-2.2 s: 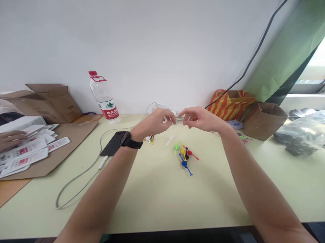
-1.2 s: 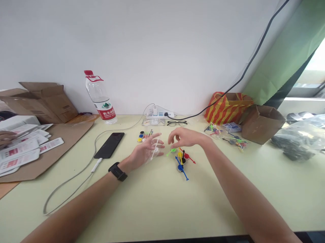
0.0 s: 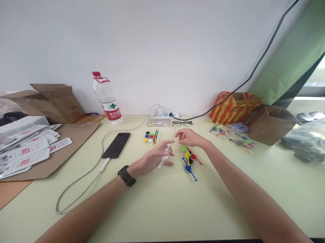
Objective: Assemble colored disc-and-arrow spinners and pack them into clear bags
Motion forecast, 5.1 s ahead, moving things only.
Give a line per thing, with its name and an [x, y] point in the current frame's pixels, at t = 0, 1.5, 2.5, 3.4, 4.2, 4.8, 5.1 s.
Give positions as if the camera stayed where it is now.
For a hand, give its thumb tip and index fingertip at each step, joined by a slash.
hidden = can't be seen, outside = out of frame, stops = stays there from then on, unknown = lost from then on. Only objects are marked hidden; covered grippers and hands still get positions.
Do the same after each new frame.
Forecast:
clear plastic bag: [164, 154] [165, 146] [166, 144] [168, 144] stops
green spinner: [184, 148] [172, 151] [161, 148] [163, 149] stops
yellow spinner: [186, 155] [186, 155] [187, 154] [185, 121] [177, 126] [177, 132] [178, 132]
left hand: [168, 154]/[175, 143] [156, 134]/[178, 141] [173, 149]/[170, 146] stops
right hand: [181, 143]/[176, 139] [180, 130]/[171, 120] [189, 164]/[186, 160] [191, 112]/[191, 110] [183, 119]/[173, 114] [183, 123]/[174, 120] [183, 123]/[178, 119]

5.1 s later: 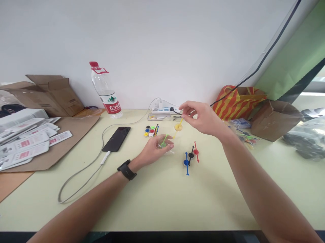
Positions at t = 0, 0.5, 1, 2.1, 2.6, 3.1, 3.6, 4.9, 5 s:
yellow spinner: [179, 126] [179, 118] [179, 125] [169, 143] [169, 142] [170, 143] [173, 145] stops
black spinner: [191, 155] [191, 155] [191, 155] [191, 155] [191, 160] [193, 149] [182, 112] [170, 137] [168, 142]
left hand: [174, 145]/[174, 141] [174, 146]/[173, 140] [173, 147]/[172, 139] [171, 143]/[169, 139] [170, 142]/[167, 137] [171, 144]/[168, 138] [174, 147]/[171, 140] stops
right hand: [184, 117]/[179, 112] [186, 106]/[181, 105] [185, 115]/[181, 111] [195, 147]/[188, 145] [195, 165]/[185, 157] [192, 152]/[184, 148] [186, 103]/[190, 101] [174, 127]/[172, 130] [172, 125]/[171, 130]

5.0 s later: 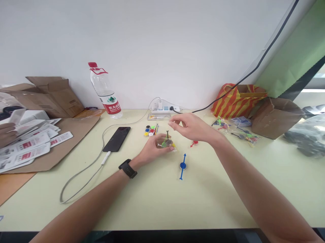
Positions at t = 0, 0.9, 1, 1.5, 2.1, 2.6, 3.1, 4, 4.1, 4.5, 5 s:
black spinner: [168, 141] [172, 142] [171, 141] [170, 139] [175, 142] [174, 142] stops
red spinner: [196, 142] [196, 142] [195, 141] [198, 120] [182, 117] [178, 132] [172, 136] [173, 135] [174, 136] [174, 136] [176, 139]
blue spinner: [183, 165] [183, 165] [183, 165] [183, 165] [183, 165] [183, 165] [183, 165] [185, 163] [181, 166] [185, 169] [167, 142]
right hand: [172, 125]/[171, 129] [203, 140]/[198, 137] [203, 143]/[199, 139] [197, 118]/[197, 119] [181, 109]/[179, 108] [178, 119]/[176, 120] [183, 153]/[180, 155] [192, 174]/[183, 167] [185, 174]/[182, 168] [180, 176]/[174, 171] [173, 133]/[170, 131]

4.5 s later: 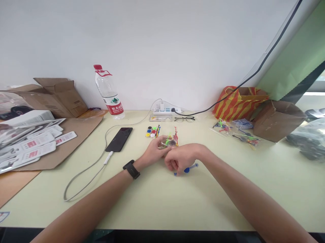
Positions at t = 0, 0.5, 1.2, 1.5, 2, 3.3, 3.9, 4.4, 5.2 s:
clear plastic bag: [170, 138] [172, 141] [173, 141] [173, 141] [174, 142] [179, 152] [181, 159] [181, 163] [180, 162]
white spinner: hidden hidden hidden hidden hidden [176, 163] [179, 171] [179, 176] [176, 173]
green spinner: [168, 142] [169, 143] [170, 145] [170, 145] hidden [176, 156] [178, 164] [178, 167] [176, 165]
yellow spinner: hidden hidden hidden hidden hidden [184, 160] [188, 167] [188, 171] [186, 169]
black spinner: [173, 142] [174, 144] [175, 146] [175, 146] hidden [180, 158] [183, 165] stops
red spinner: [176, 137] [177, 140] [179, 141] [179, 141] [180, 142] [184, 153] [188, 158] [186, 162] [185, 160]
blue spinner: [186, 169] [169, 142] [182, 113] [180, 119] [171, 134] [171, 155] [173, 160] stops
left hand: [173, 148]/[173, 140] [175, 150]/[174, 143] [178, 151]/[178, 143] [178, 151]/[178, 143] [178, 152]/[178, 144] [174, 139]/[178, 151] [179, 147]/[179, 146] [176, 144]/[176, 141] [176, 144]/[175, 137]
right hand: [181, 176]/[175, 171] [176, 134]/[172, 132] [189, 109]/[187, 101] [188, 114]/[184, 108] [181, 127]/[168, 124] [190, 142]/[189, 147] [188, 145]/[186, 146] [188, 144]/[184, 144] [190, 146]/[185, 139]

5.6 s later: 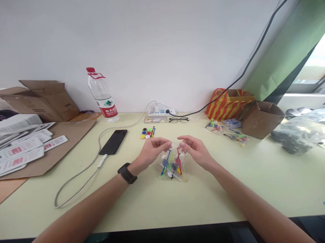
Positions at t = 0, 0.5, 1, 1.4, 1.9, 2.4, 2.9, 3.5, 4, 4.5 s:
clear plastic bag: [173, 164] [174, 168] [173, 163] [173, 163] [173, 162] [173, 162] [174, 168] [175, 168] [179, 168] [178, 165]
white spinner: [170, 174] [172, 178] [170, 173] [171, 173] [171, 172] [170, 171] [172, 177] [173, 178] [177, 178] [175, 174]
green spinner: [169, 167] [170, 170] [169, 166] [170, 166] [170, 165] [169, 164] [171, 169] [172, 169] [176, 170] [174, 166]
yellow spinner: [179, 170] [180, 173] [179, 169] [179, 168] [179, 168] [179, 167] [181, 174] [182, 175] [187, 175] [184, 172]
black spinner: [174, 167] [175, 170] [174, 166] [174, 166] [174, 165] [174, 164] [175, 169] [176, 169] [181, 171] [178, 166]
red spinner: [178, 161] [179, 164] [178, 159] [178, 160] [178, 159] [178, 159] [181, 165] [181, 165] [186, 166] [184, 163]
blue spinner: [165, 163] [166, 166] [165, 161] [166, 162] [165, 161] [165, 159] [167, 165] [167, 164] [172, 166] [169, 162]
left hand: [172, 144]/[173, 146] [174, 151]/[174, 145] [169, 146]/[170, 144] [172, 148]/[171, 143] [170, 147]/[170, 146] [171, 149]/[170, 143] [173, 152]/[171, 153] [170, 151]/[165, 154] [174, 152]/[170, 155] [171, 149]/[168, 151]
right hand: [180, 145]/[177, 141] [178, 148]/[176, 149] [183, 148]/[178, 145] [180, 147]/[177, 142] [181, 146]/[178, 144] [180, 148]/[177, 142] [179, 150]/[181, 155] [182, 152]/[189, 155] [181, 151]/[180, 153] [184, 150]/[188, 153]

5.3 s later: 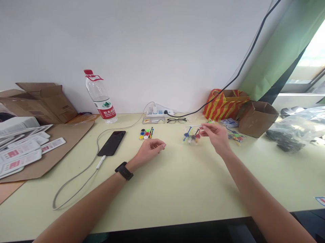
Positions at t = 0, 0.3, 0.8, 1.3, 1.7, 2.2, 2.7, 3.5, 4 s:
clear plastic bag: [193, 136] [219, 125] stops
left hand: [166, 146]/[166, 149] [168, 149]/[167, 153] [168, 153]/[168, 156] [166, 153]/[168, 156] [165, 152]/[167, 156] [163, 150]/[165, 154] [164, 150]/[166, 153] [147, 136]/[148, 133] [146, 135]/[149, 133]
right hand: [202, 127]/[200, 125] [215, 128]/[213, 127] [209, 133]/[203, 127] [221, 130]/[214, 128] [206, 131]/[202, 125] [197, 132]/[194, 128] [202, 133]/[198, 131] [195, 134]/[203, 139] [193, 137]/[202, 141]

